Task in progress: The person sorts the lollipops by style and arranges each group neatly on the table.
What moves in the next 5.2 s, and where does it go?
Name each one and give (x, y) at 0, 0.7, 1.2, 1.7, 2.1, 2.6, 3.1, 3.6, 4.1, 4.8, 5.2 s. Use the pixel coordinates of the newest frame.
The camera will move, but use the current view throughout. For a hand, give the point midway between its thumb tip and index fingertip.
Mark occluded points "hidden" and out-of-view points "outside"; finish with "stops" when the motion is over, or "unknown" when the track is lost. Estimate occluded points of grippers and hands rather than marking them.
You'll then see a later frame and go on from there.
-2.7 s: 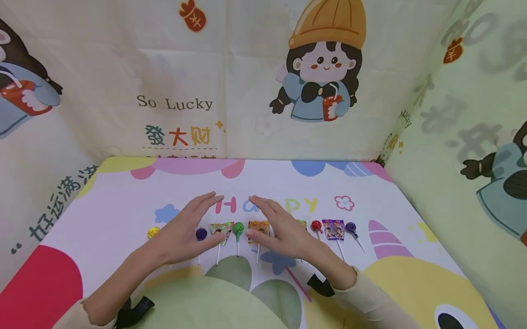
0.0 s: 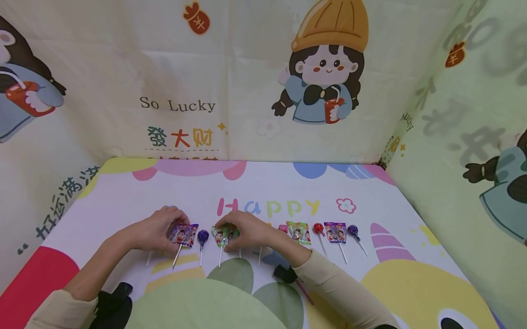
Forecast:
purple flat-wrapped lollipop: (184, 236) (183, 230) (179, 205) (178, 196) stops
green flat-wrapped lollipop: (225, 236) (224, 235) (224, 235) (224, 235) (222, 235) (222, 234) (222, 226) (219, 213) (214, 204) (206, 197) (202, 195)
left hand: (182, 243) (181, 237) (175, 211) (175, 200) stops

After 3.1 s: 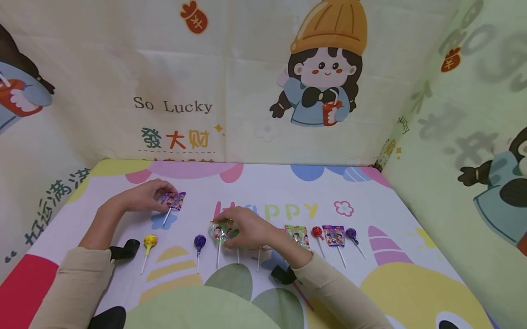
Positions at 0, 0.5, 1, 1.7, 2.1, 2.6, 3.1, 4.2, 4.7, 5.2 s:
green flat-wrapped lollipop: (221, 231) (216, 217) (211, 208) (203, 201) (199, 199) stops
right hand: (217, 236) (211, 222) (205, 212) (196, 204) (192, 202) (192, 203) (191, 203) (202, 205) (214, 213) (225, 222)

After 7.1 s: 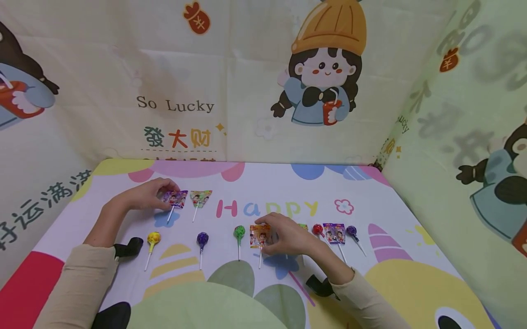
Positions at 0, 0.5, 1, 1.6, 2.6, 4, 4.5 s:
orange flat-wrapped lollipop: (261, 236) (260, 236) (260, 234) (259, 231) (258, 231) (255, 221) (249, 212)
right hand: (258, 240) (258, 240) (257, 240) (257, 238) (256, 241) (256, 229) (248, 219)

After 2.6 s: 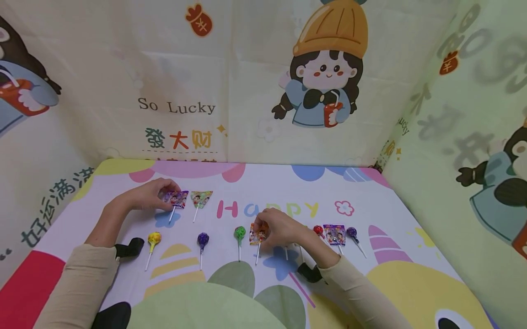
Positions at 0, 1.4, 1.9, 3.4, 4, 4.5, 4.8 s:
orange flat-wrapped lollipop: (260, 233) (257, 223) (250, 213) (227, 197) (225, 199) stops
right hand: (257, 243) (258, 231) (250, 221) (224, 204) stops

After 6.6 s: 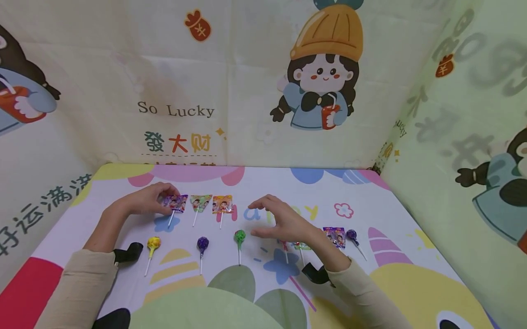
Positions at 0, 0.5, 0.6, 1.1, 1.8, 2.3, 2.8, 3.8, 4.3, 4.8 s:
green flat-wrapped lollipop: (301, 245) (301, 245) (301, 245) (301, 245) (301, 245) (302, 236) stops
right hand: (250, 223) (261, 227) (263, 228) (278, 231) (296, 236) (298, 239) (299, 240) stops

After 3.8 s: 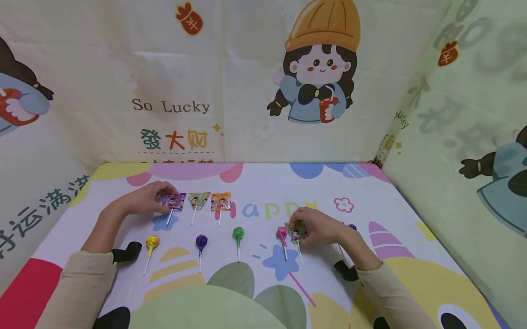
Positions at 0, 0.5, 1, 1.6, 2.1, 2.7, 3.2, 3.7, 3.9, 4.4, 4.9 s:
green flat-wrapped lollipop: (297, 230) (297, 230) (296, 230) (297, 230) (299, 228) (293, 215) (276, 208) (263, 203) (259, 202) (248, 200) (243, 200)
right hand: (297, 239) (296, 240) (297, 240) (297, 239) (299, 234) (294, 221) (277, 211) (265, 206) (261, 204) (248, 203) (242, 206)

